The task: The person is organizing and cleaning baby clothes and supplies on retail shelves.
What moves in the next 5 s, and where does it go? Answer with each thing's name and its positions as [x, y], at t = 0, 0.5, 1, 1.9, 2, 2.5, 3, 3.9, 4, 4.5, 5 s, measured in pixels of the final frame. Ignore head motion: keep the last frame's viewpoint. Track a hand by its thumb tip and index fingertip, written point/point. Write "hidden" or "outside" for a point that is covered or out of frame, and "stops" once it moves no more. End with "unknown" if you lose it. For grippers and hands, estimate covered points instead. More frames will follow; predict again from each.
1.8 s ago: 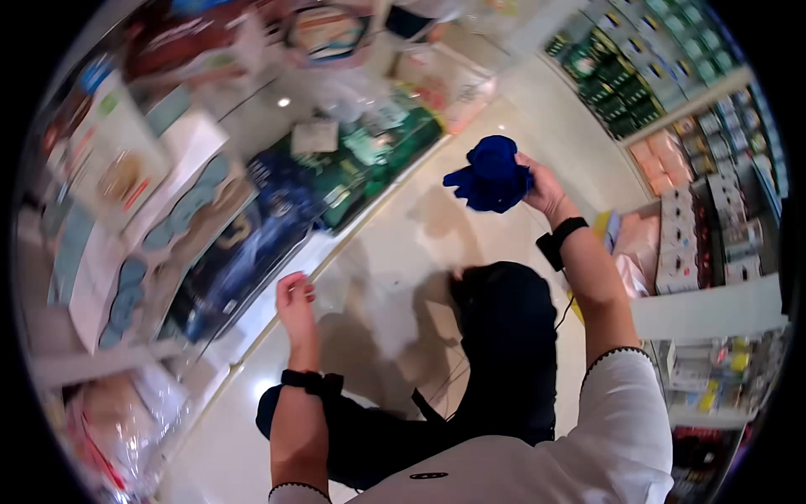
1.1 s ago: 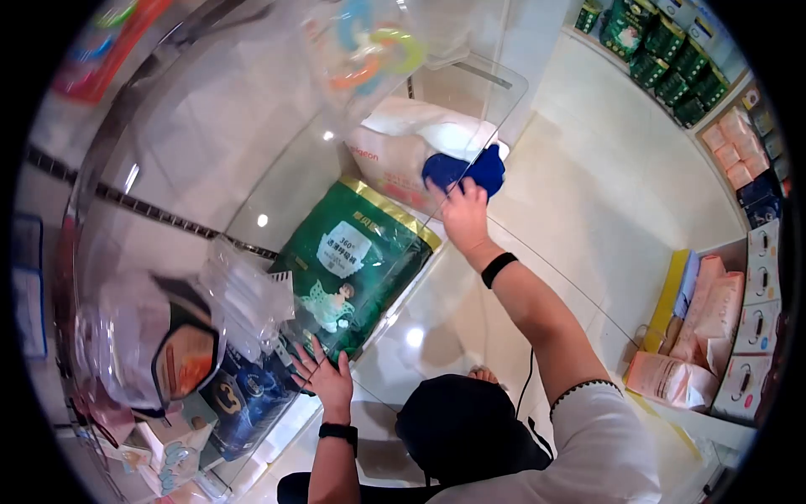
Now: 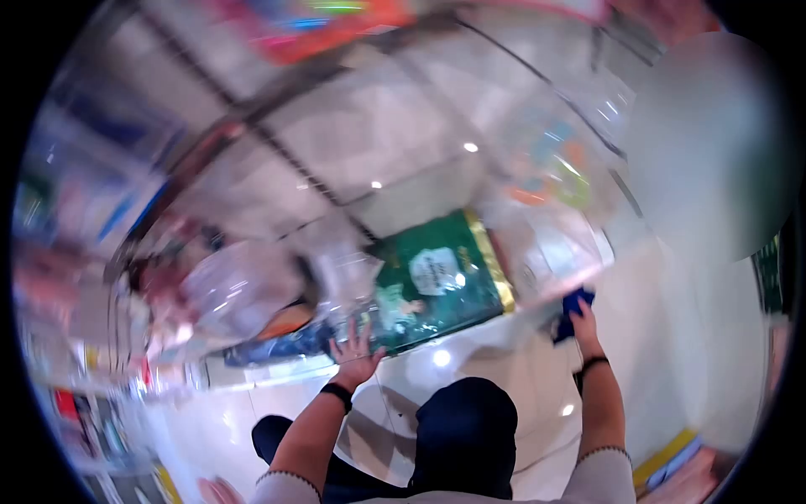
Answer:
blue cleaning cloth: [573, 312] [489, 387] [245, 431] [196, 426] [200, 430] [189, 398] [202, 371] [236, 376] [247, 370] [137, 346] [180, 388]
left hand: [385, 353]/[367, 323] [354, 393]/[361, 379] [248, 436]/[255, 418] [193, 415]/[209, 419] [195, 418]/[203, 413] [198, 407]/[203, 398] [204, 394]/[210, 382] [172, 386]/[165, 375] [163, 383]/[153, 369] [168, 370]/[152, 355] [161, 369]/[141, 352]
right hand: [572, 314]/[576, 297] [503, 383]/[502, 375] [232, 434]/[237, 413] [193, 454]/[194, 428] [193, 433]/[184, 412] [190, 398]/[176, 382] [212, 385]/[200, 366] [209, 353]/[225, 312] [223, 353]/[248, 331] [141, 351]/[134, 339] [180, 387]/[178, 373]

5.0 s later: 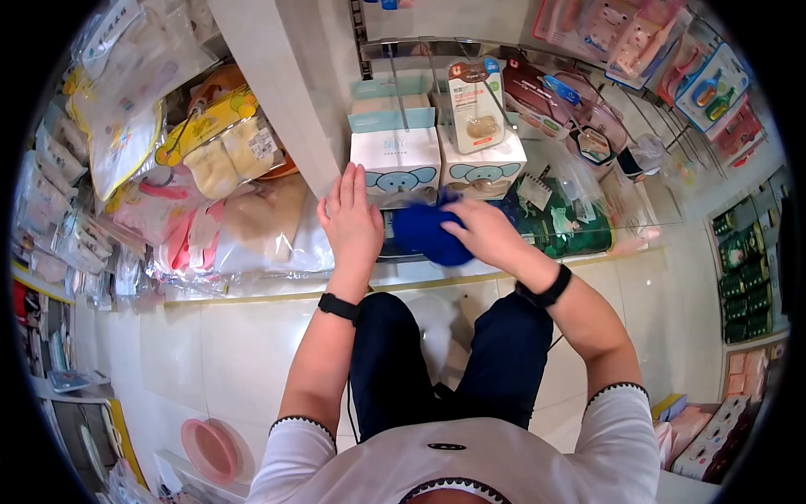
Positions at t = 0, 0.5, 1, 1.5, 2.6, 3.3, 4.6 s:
blue cleaning cloth: [431, 232] [491, 136] [540, 197] [519, 146] [512, 187] [546, 156] [611, 51]
left hand: [370, 208]/[359, 169] [460, 203]/[467, 164] [459, 205]/[465, 169] [453, 208]/[464, 178] [456, 167]/[456, 147] [511, 159]/[498, 122] [438, 292]/[447, 276]
right hand: [448, 226]/[448, 208] [489, 163]/[491, 137] [558, 182]/[554, 180] [504, 161]/[510, 142] [519, 202]/[519, 165] [556, 166]/[540, 144] [640, 59]/[626, 17]

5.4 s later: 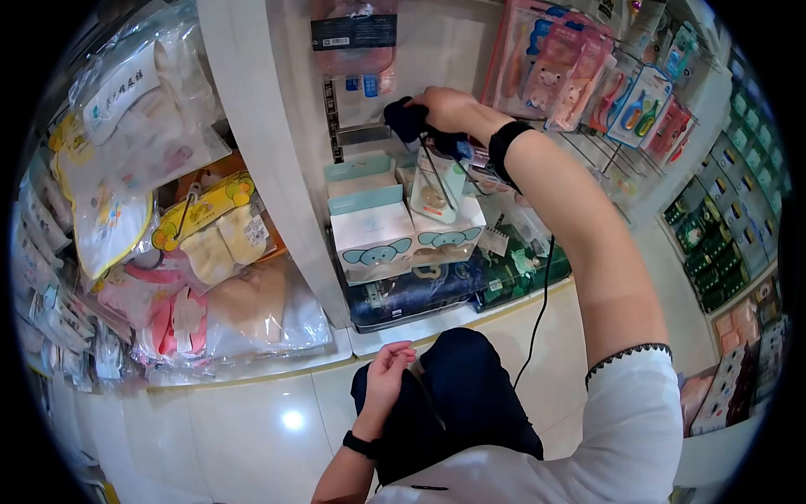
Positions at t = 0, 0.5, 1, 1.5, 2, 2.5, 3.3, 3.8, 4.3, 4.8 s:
blue cleaning cloth: [411, 121] [439, 118] [365, 120] [365, 139] [483, 118] [484, 124] [466, 89] [558, 323] [616, 217] [618, 157]
metal display hook: [390, 179] [390, 179] [390, 179] [405, 172] [379, 164] [376, 170] stops
left hand: [404, 354]/[409, 344] [407, 313]/[413, 301] [402, 209]/[406, 203] [412, 180]/[424, 184] [396, 175]/[404, 178] [383, 183]/[394, 185] [410, 243]/[427, 250] [542, 316]/[531, 288] [549, 285]/[537, 250] [484, 289]/[485, 265]
right hand: [431, 115]/[408, 107] [447, 115]/[445, 107] [384, 122]/[366, 111] [371, 121]/[357, 103] [493, 96]/[488, 82] [494, 101]/[486, 84] [489, 99]/[469, 77] [573, 310]/[572, 259] [629, 215]/[629, 188] [624, 152]/[625, 133]

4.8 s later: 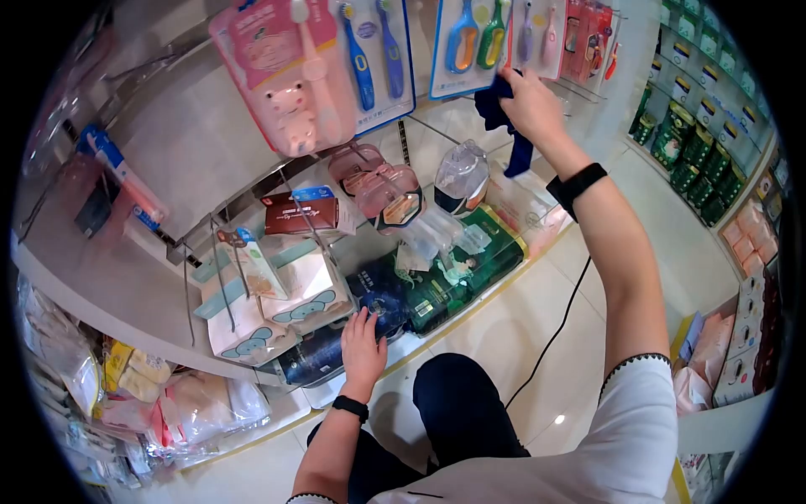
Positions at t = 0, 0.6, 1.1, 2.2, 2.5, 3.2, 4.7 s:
blue cleaning cloth: [501, 111] [479, 86] [429, 84] [617, 110] [574, 78] [597, 139] [526, 373]
left hand: [383, 338]/[373, 313] [389, 333]/[376, 303] [389, 332]/[377, 304] [391, 333]/[379, 303] [389, 334]/[378, 304] [390, 329]/[379, 302] [356, 489]/[356, 455]
right hand: [507, 100]/[500, 72] [487, 75]/[483, 56] [424, 77]/[416, 73] [624, 113]/[629, 91] [577, 86]/[566, 76] [597, 148]/[595, 129] [525, 368]/[514, 341]

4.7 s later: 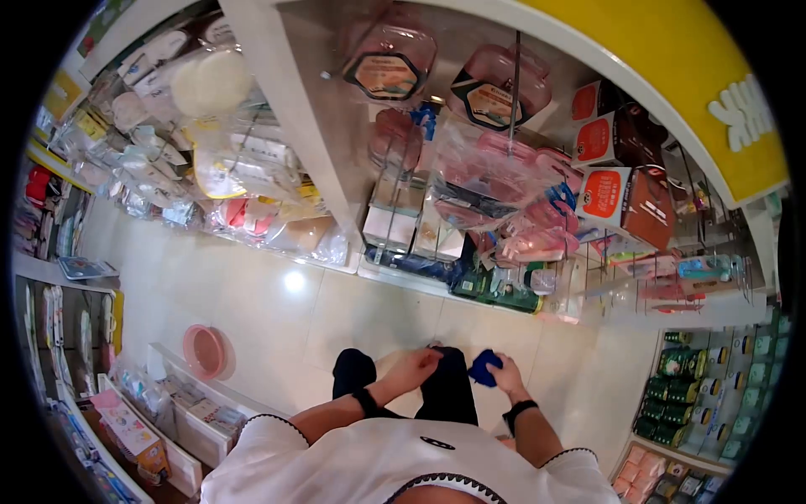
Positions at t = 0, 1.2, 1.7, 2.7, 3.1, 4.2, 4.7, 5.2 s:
blue cleaning cloth: [485, 368] [404, 310] [417, 307] [362, 209] [377, 176] [317, 185] [551, 354] [658, 239]
left hand: [438, 364]/[439, 353] [361, 209]/[358, 187] [388, 153]/[379, 125] [383, 165]/[378, 139] [382, 173]/[364, 138] [327, 224]/[332, 198] [461, 312]/[483, 281] [600, 218]/[613, 157]
right hand: [487, 366]/[493, 354] [407, 312]/[428, 279] [416, 306]/[434, 275] [358, 223]/[384, 199] [373, 190]/[403, 167] [360, 182]/[395, 103] [558, 360]/[591, 338] [640, 272]/[669, 227]

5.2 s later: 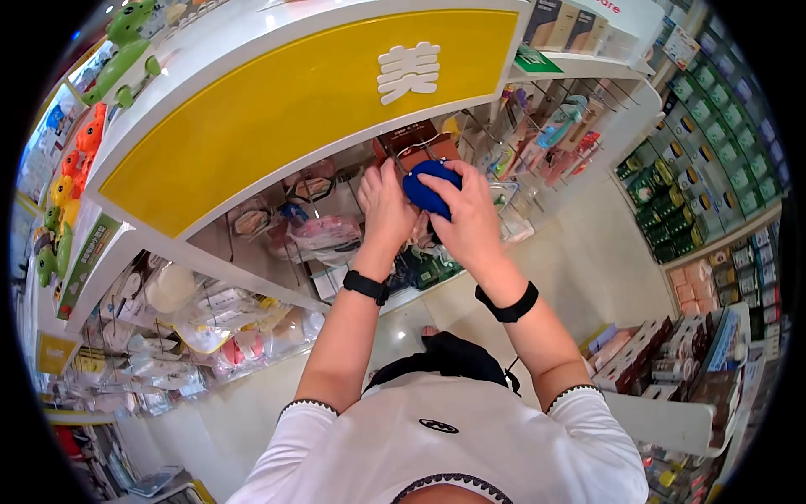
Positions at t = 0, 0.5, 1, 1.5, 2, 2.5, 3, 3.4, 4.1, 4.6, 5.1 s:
blue cleaning cloth: [431, 188] [485, 184] [527, 138] [574, 148] [581, 139] [567, 131] [516, 249] [348, 387] [252, 451] [174, 437] [132, 430]
left hand: [412, 194]/[388, 157] [417, 198]/[388, 159] [443, 216]/[430, 193] [515, 193]/[510, 174] [503, 205]/[503, 194] [500, 215]/[500, 206] [436, 259]/[434, 256] [324, 409]/[322, 392] [250, 467]/[252, 461] [176, 457]/[180, 451] [135, 444]/[141, 443]
right hand: [440, 212]/[428, 178] [494, 185]/[493, 152] [532, 151]/[535, 121] [587, 142]/[581, 119] [592, 128]/[588, 113] [579, 110]/[573, 100] [522, 227]/[519, 215] [344, 372]/[339, 372] [237, 440]/[238, 435] [160, 422]/[166, 421] [121, 422]/[125, 418]

